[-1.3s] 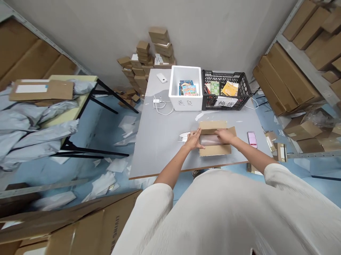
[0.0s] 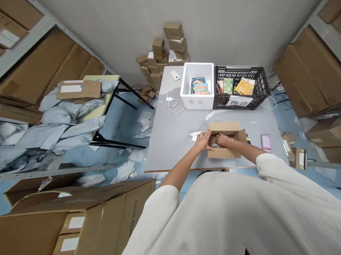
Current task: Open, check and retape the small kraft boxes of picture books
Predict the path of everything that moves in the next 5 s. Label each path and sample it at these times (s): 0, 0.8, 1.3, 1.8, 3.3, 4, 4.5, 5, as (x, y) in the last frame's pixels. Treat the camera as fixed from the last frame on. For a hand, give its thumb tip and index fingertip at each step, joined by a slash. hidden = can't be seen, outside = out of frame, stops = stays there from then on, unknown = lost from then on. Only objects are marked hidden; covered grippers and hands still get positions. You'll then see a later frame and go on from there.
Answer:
small kraft cardboard box: (224, 140) (221, 140) (219, 139) (220, 138) (216, 124) (196, 116) (194, 117) (193, 117)
small pink picture book: (226, 113) (252, 114) (242, 136) (243, 138) (251, 141) (251, 141) (251, 141) (248, 141)
white translucent wrapping sheet: (215, 144) (258, 114) (245, 136) (246, 137) (249, 140) (249, 140) (249, 140) (246, 141)
left hand: (214, 151)/(212, 129) (213, 149)/(212, 129) (211, 149)/(212, 130) (211, 148)/(211, 134) (202, 132)/(201, 123) (184, 125)/(183, 119) (194, 131)/(193, 121) (218, 139)/(221, 131)
right hand: (221, 145)/(218, 144) (261, 120)/(262, 123) (248, 139)/(249, 139) (248, 139)/(247, 139) (230, 133)/(231, 126) (209, 124)/(206, 119) (213, 128)/(211, 122) (240, 142)/(238, 137)

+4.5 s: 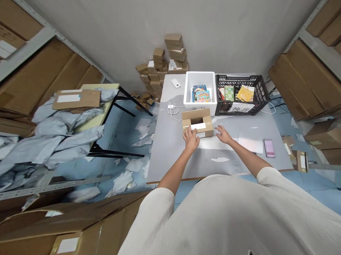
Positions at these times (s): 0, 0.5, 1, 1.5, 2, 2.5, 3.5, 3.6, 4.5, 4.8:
small pink picture book: (254, 145) (251, 146) (244, 143) (244, 141) (231, 141) (228, 150) stops
white translucent wrapping sheet: (251, 145) (249, 145) (246, 143) (244, 140) (231, 143) (228, 151) (229, 151) (230, 151) (223, 153) (224, 155)
left hand: (198, 138)/(197, 128) (223, 145)/(225, 137) (235, 153)/(237, 148) (235, 153)/(236, 149) (226, 150)/(224, 143) (220, 157)/(219, 152) (227, 161)/(227, 157) (227, 161)/(227, 157) (219, 162)/(222, 158) (220, 165)/(222, 159)
right hand: (217, 134)/(214, 128) (243, 147)/(241, 142) (249, 151)/(246, 146) (251, 144)/(249, 143) (236, 140)/(236, 144) (234, 152)/(233, 150) (240, 154)/(240, 153) (240, 155)/(240, 154) (228, 158)/(226, 156) (233, 158)/(233, 151)

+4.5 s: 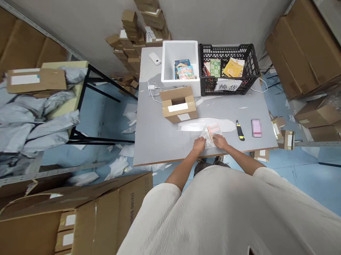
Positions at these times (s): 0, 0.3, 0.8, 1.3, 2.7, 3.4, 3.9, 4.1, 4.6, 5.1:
small pink picture book: (215, 132) (215, 133) (215, 133) (215, 133) (228, 130) (229, 132) (228, 132) (228, 132) (228, 132) hidden
white translucent wrapping sheet: (210, 136) (211, 137) (216, 135) (211, 137) (223, 131) (218, 130) (209, 129) (201, 124) (186, 112) (176, 96)
left hand: (205, 144)/(208, 141) (206, 147)/(208, 142) (206, 146)/(208, 139) (205, 147)/(207, 140) (222, 138)/(223, 130) (214, 135)/(215, 133) (206, 132)/(208, 129) (199, 128)/(201, 125) (182, 117)/(185, 114) (175, 105)/(177, 100)
right hand: (214, 140)/(212, 139) (219, 140)/(220, 133) (230, 133)/(229, 128) (217, 136)/(222, 134) (233, 133)/(233, 132) (234, 135)/(234, 134) (212, 130)/(210, 123) (203, 126)/(200, 121) (190, 115)/(185, 114) (181, 104)/(178, 103)

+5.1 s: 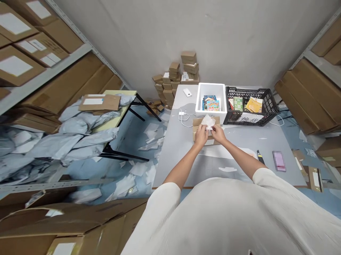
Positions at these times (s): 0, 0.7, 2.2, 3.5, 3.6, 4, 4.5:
small pink picture book: hidden hidden (247, 159) (237, 159) (237, 159) (241, 160) (235, 159)
right hand: (211, 130)/(209, 129) (211, 134)/(207, 130) (250, 165)/(248, 161) (243, 165)/(240, 162) (243, 165)/(240, 162) (242, 164)/(242, 162) (240, 163)/(238, 163)

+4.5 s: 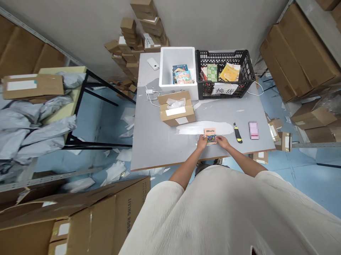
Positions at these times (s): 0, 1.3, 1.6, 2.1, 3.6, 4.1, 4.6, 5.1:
small kraft cardboard box: (177, 109) (177, 109) (177, 109) (177, 109) (177, 109) (177, 110) (181, 113) (193, 112)
small pink picture book: (210, 136) (208, 133) (207, 127) (208, 110) (219, 72) stops
white translucent wrapping sheet: (176, 103) (176, 103) (176, 103) (176, 103) (176, 103) (176, 103) (176, 107) (189, 107)
right hand: (216, 138)/(215, 139) (211, 139)/(212, 138) (211, 134)/(213, 132) (213, 118)/(213, 117) (214, 97)/(215, 97) (196, 113)/(196, 110) (191, 121)/(192, 114) (203, 122)/(205, 117)

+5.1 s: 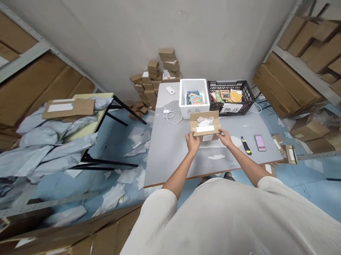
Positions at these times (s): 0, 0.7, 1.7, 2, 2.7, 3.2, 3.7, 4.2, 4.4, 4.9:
small kraft cardboard box: (205, 127) (256, 126) (290, 155) (290, 155) (290, 155) (290, 155) hidden hidden hidden hidden
white translucent wrapping sheet: (205, 122) (268, 122) hidden hidden hidden hidden hidden hidden hidden hidden
left hand: (197, 138)/(195, 132) (249, 136)/(250, 128) (259, 138)/(262, 131) (251, 140)/(253, 133) (219, 149)/(220, 142) (180, 168)/(179, 159) (148, 194)/(142, 186) outside outside outside
right hand: (217, 134)/(218, 130) (271, 140)/(272, 136) (282, 149)/(280, 147) (270, 147)/(267, 145) (237, 148)/(234, 145) (198, 158)/(195, 156) (159, 173)/(158, 172) (106, 231)/(105, 231) outside outside

